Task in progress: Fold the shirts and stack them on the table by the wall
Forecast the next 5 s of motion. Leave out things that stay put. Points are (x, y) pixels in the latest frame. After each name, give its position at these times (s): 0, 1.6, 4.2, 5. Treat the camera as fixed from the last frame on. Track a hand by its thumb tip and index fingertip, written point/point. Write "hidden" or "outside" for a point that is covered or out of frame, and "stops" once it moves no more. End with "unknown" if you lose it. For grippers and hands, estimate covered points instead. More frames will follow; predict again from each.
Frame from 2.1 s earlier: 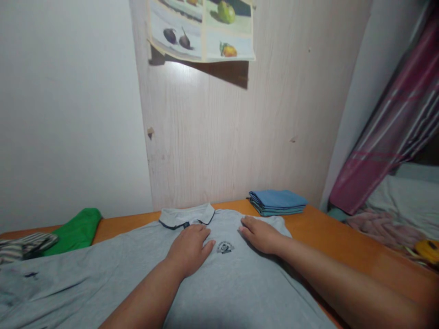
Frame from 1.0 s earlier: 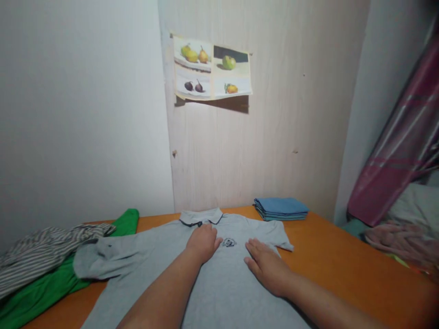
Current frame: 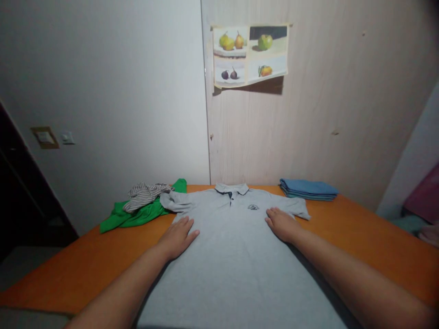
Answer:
light grey polo shirt: (233, 256) (225, 245) (235, 232) (245, 235)
left hand: (198, 234)/(193, 222) (173, 205)/(168, 204) (233, 204)/(229, 198) (232, 203)/(228, 197)
right hand: (266, 220)/(267, 213) (266, 248)/(268, 234) unknown

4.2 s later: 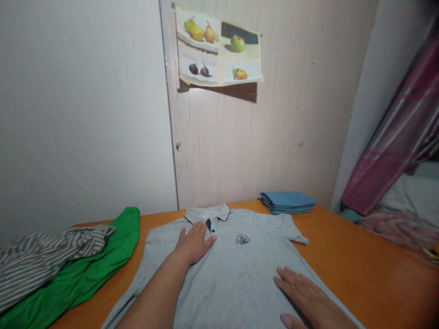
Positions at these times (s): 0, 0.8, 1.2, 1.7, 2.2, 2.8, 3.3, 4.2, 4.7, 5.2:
light grey polo shirt: (223, 283) (233, 276) (230, 278) (227, 276) (225, 272) (225, 272) (225, 272) (217, 265) (223, 306) outside
left hand: (216, 237)/(207, 226) (214, 236)/(206, 225) (215, 236)/(207, 225) (216, 236)/(206, 226) (215, 236)/(206, 224) (213, 236)/(204, 224) (203, 223)/(198, 215) (174, 226)/(176, 227) (157, 263)/(165, 258) (181, 295)/(180, 273)

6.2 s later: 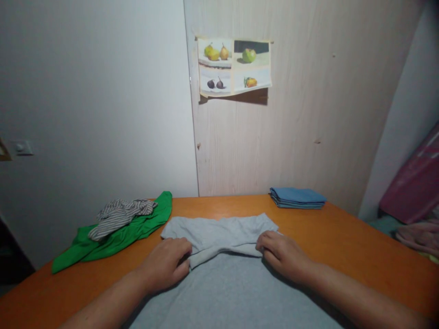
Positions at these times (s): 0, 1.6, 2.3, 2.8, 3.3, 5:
light grey polo shirt: (226, 276) (210, 276) (208, 274) (204, 272) (208, 273) (226, 281)
left hand: (184, 259)/(187, 259) (162, 255)/(166, 258) (166, 242)/(170, 242) (177, 248)/(185, 248) (166, 238)/(170, 237) (185, 239)/(184, 245)
right hand: (267, 251)/(260, 252) (180, 238)/(181, 240) unknown

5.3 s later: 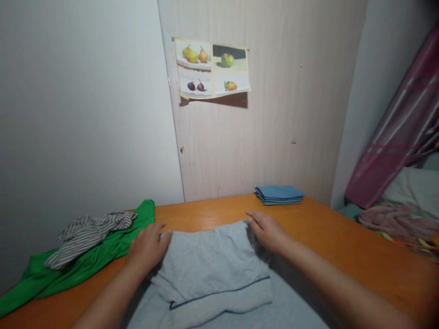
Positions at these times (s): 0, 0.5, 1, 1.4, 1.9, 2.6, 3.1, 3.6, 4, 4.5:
light grey polo shirt: (218, 288) (219, 286) (219, 286) (219, 286) (219, 286) (222, 295) (220, 293) (220, 297) (220, 298) (221, 305)
left hand: (168, 230)/(164, 229) (168, 236)/(163, 236) (185, 252)/(177, 237) (220, 284)/(210, 246) (218, 296)/(219, 259) (155, 236)/(146, 245) (155, 236)/(150, 244) (143, 238)/(140, 244) (143, 237)/(141, 242) (134, 303)/(147, 294)
right hand: (249, 221)/(245, 214) (249, 225)/(250, 217) (240, 240)/(243, 226) (221, 242)/(223, 230) (216, 254)/(213, 241) (193, 310)/(185, 289) (202, 272)/(198, 282) (191, 317)/(185, 322) outside/(183, 321) (197, 325)/(181, 320)

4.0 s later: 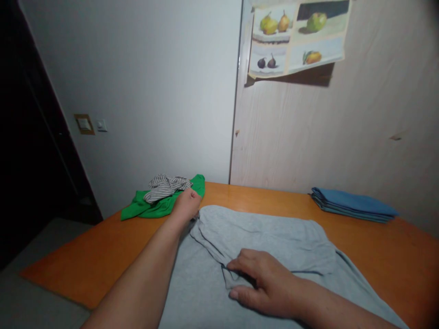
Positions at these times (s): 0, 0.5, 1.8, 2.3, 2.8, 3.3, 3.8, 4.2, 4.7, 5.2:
light grey polo shirt: (259, 274) (259, 280) (260, 283) (258, 281) (256, 279) (254, 279) (252, 277) (251, 266) (251, 266) (251, 258)
left hand: (200, 198)/(199, 201) (192, 243)/(200, 241) (206, 259)/(214, 263) (228, 280)/(234, 273) (228, 268)/(227, 266) (217, 256)/(218, 259) (216, 260)/(214, 267) (255, 226)/(253, 220) (269, 244)/(257, 227) (268, 246)/(255, 226)
right hand: (235, 298)/(229, 273) (241, 282)/(227, 272) (249, 262)/(244, 268) (261, 285)/(261, 283) (259, 266)/(260, 270) (260, 273)/(262, 272) (261, 273)/(260, 272) (256, 239)/(256, 222) (278, 218)/(274, 212) (311, 202)/(302, 208)

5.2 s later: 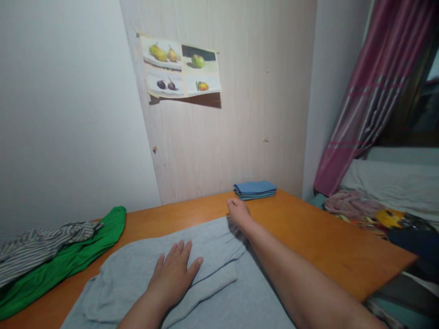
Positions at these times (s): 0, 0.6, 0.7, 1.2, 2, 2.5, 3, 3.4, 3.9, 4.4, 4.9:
light grey polo shirt: (185, 285) (199, 270) (201, 268) (203, 264) (204, 268) (203, 272) (204, 274) (208, 270) (208, 269) (197, 290) (197, 290)
left hand: (199, 261)/(189, 244) (204, 245)/(195, 238) (213, 231)/(207, 227) (233, 224)/(237, 221) (233, 225)/(235, 219) (240, 228)/(236, 219) (240, 228)/(236, 219) (240, 227)/(239, 219) (240, 224)/(241, 218) (228, 217)/(226, 212) (151, 247)/(153, 243)
right hand: (229, 202)/(225, 209) (248, 226)/(246, 230) (251, 223)/(248, 226) (251, 237)/(240, 233) (259, 248)/(256, 247) (248, 233)/(250, 237) (248, 247)/(243, 249) (248, 222)/(245, 226) (243, 220)/(236, 217) (236, 240)/(230, 228) (236, 240)/(231, 228)

